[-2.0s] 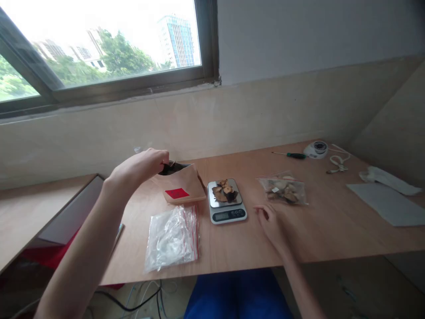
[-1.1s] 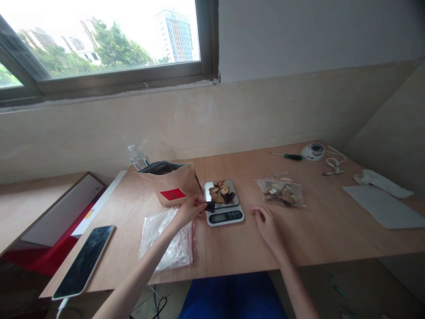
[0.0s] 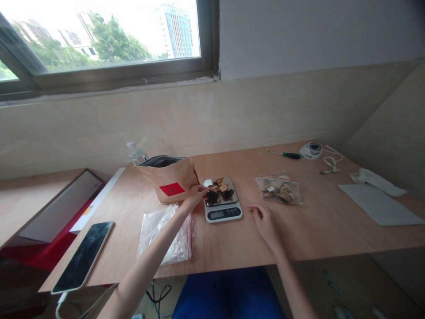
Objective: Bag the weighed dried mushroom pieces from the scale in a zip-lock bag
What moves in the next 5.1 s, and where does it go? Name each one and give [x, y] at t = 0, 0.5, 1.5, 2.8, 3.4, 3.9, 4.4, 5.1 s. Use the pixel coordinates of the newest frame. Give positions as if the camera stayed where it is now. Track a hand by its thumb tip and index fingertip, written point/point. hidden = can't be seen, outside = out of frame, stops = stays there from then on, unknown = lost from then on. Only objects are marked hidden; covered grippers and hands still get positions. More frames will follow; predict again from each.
clear zip-lock bag with red seal: hidden hidden hidden [195, 221] [202, 215] [206, 223] [203, 224] [199, 224]
brown and black dried mushroom piece: [227, 194] [227, 194] [227, 194] [227, 194] [232, 195] [209, 210] [206, 221] [201, 236]
left hand: [211, 189]/[210, 192] [207, 194]/[209, 191] [169, 188]/[175, 186] [193, 225]/[194, 220] [196, 210]/[196, 219] [200, 210]/[198, 222] unknown
right hand: [255, 209]/[249, 209] [254, 209]/[248, 209] [254, 209]/[248, 209] [207, 226]/[206, 235] [231, 195]/[234, 192] [211, 208]/[211, 206] [218, 196]/[212, 195] [213, 198]/[210, 193]

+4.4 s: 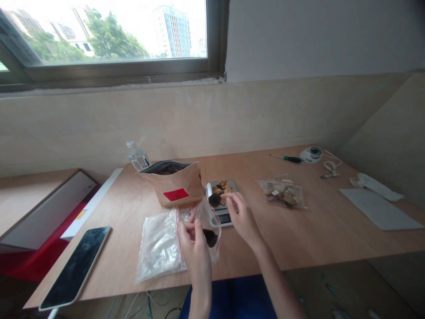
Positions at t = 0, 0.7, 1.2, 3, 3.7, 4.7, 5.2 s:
clear zip-lock bag with red seal: [212, 230] [208, 230] [210, 231] [211, 229] [210, 233] [209, 230] [221, 231]
bunch of brown dried mushroom pieces: [223, 188] [223, 188] [223, 188] [220, 230] [209, 230] [208, 226] [226, 238]
brown and black dried mushroom piece: [215, 226] [210, 243] [212, 240] hidden hidden hidden hidden
right hand: [227, 200]/[219, 199] [219, 202]/[215, 196] [220, 208]/[217, 201] [217, 234]/[212, 237] [216, 196]/[210, 189] [230, 216]/[223, 207] [233, 229]/[230, 220]

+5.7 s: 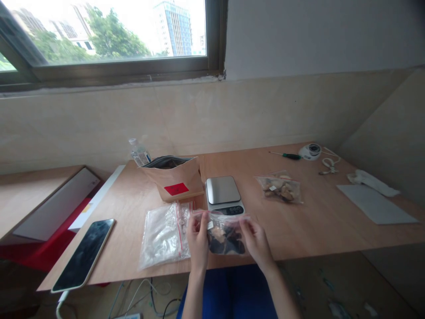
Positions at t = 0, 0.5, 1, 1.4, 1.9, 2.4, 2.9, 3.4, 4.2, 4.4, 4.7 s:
clear zip-lock bag with red seal: [224, 234] [223, 232] [225, 228] [224, 221] [224, 221] [225, 222] [225, 224] [220, 223] stops
bunch of brown dried mushroom pieces: [224, 239] [220, 235] [223, 231] [224, 224] [225, 224] [227, 226] [226, 227] [222, 226] stops
left hand: [207, 213]/[209, 216] [201, 215]/[204, 223] [200, 213]/[204, 221] [203, 206]/[203, 218] [200, 212]/[203, 212] [201, 213]/[201, 214] [201, 214]/[201, 215] [200, 213]/[200, 214] [202, 216]/[201, 216] [200, 216]/[200, 216] [206, 220]/[206, 218]
right hand: [240, 218]/[231, 225] [243, 218]/[232, 218] [246, 207]/[236, 209] [244, 202]/[241, 206] [247, 208]/[242, 207] [249, 209]/[247, 208] [249, 210]/[247, 209] [238, 210]/[237, 209] [243, 212]/[242, 211] [242, 212]/[240, 211] [236, 215]/[234, 212]

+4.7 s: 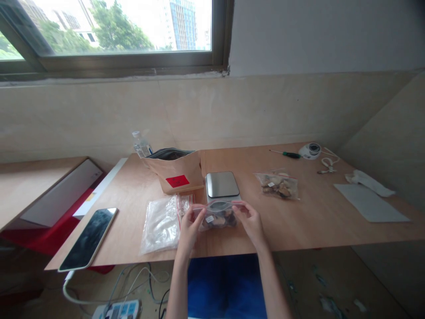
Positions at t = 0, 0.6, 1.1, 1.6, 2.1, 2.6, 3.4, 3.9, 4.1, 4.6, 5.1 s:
clear zip-lock bag with red seal: [218, 215] [220, 217] [219, 217] [219, 219] [220, 220] [221, 219] [221, 221] [222, 220] [221, 220] [224, 216] [273, 192]
bunch of brown dried mushroom pieces: [219, 219] [222, 220] [220, 220] [219, 222] [220, 224] [221, 223] hidden hidden hidden [224, 221] [273, 196]
left hand: [205, 210]/[205, 209] [206, 212]/[206, 212] [210, 213]/[210, 211] [209, 213]/[208, 212] [214, 215]/[215, 214] [215, 213]/[215, 214] [219, 216]/[219, 215] [220, 214]/[220, 213] [219, 214]/[219, 212] [216, 208]/[218, 211] [174, 182]/[186, 183]
right hand: [234, 207]/[232, 204] [239, 207]/[238, 210] [232, 209]/[231, 209] [231, 209]/[231, 210] [228, 213]/[227, 213] [229, 211]/[227, 213] [225, 213]/[222, 215] [223, 212]/[224, 214] [223, 211]/[224, 212] [230, 206]/[229, 208] [298, 175]/[283, 182]

